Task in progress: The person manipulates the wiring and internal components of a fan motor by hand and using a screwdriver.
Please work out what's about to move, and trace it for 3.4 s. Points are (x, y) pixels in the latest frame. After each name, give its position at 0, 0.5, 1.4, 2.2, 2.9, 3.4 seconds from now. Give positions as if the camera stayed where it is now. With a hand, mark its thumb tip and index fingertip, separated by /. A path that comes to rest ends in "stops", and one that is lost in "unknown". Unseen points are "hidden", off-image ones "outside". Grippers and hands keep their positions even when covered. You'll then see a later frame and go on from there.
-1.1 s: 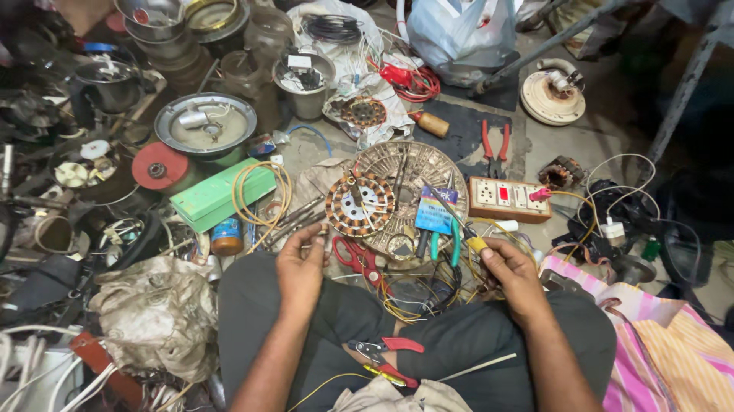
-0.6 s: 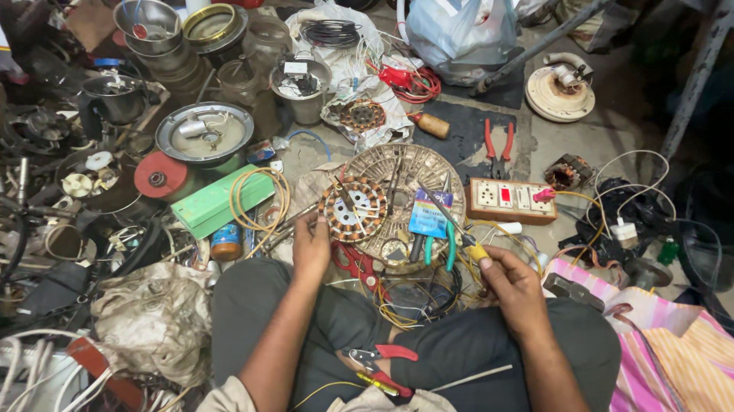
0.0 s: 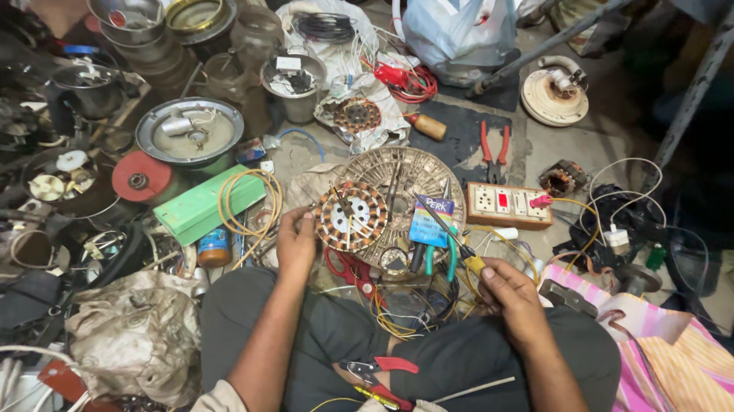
yellow-handled screwdriver-like tool: (468, 257) (475, 280) (482, 253) (498, 247) (446, 259) (450, 260)
left hand: (309, 216)/(308, 212) (301, 226)/(301, 212) (426, 296)/(418, 264) (460, 291)/(456, 273) (359, 219)/(354, 213) (371, 220)/(369, 214)
right hand: (488, 272)/(475, 265) (494, 279)/(485, 296) (475, 283)/(475, 273) (469, 282)/(481, 274) (461, 272)/(452, 263) (468, 273)/(455, 271)

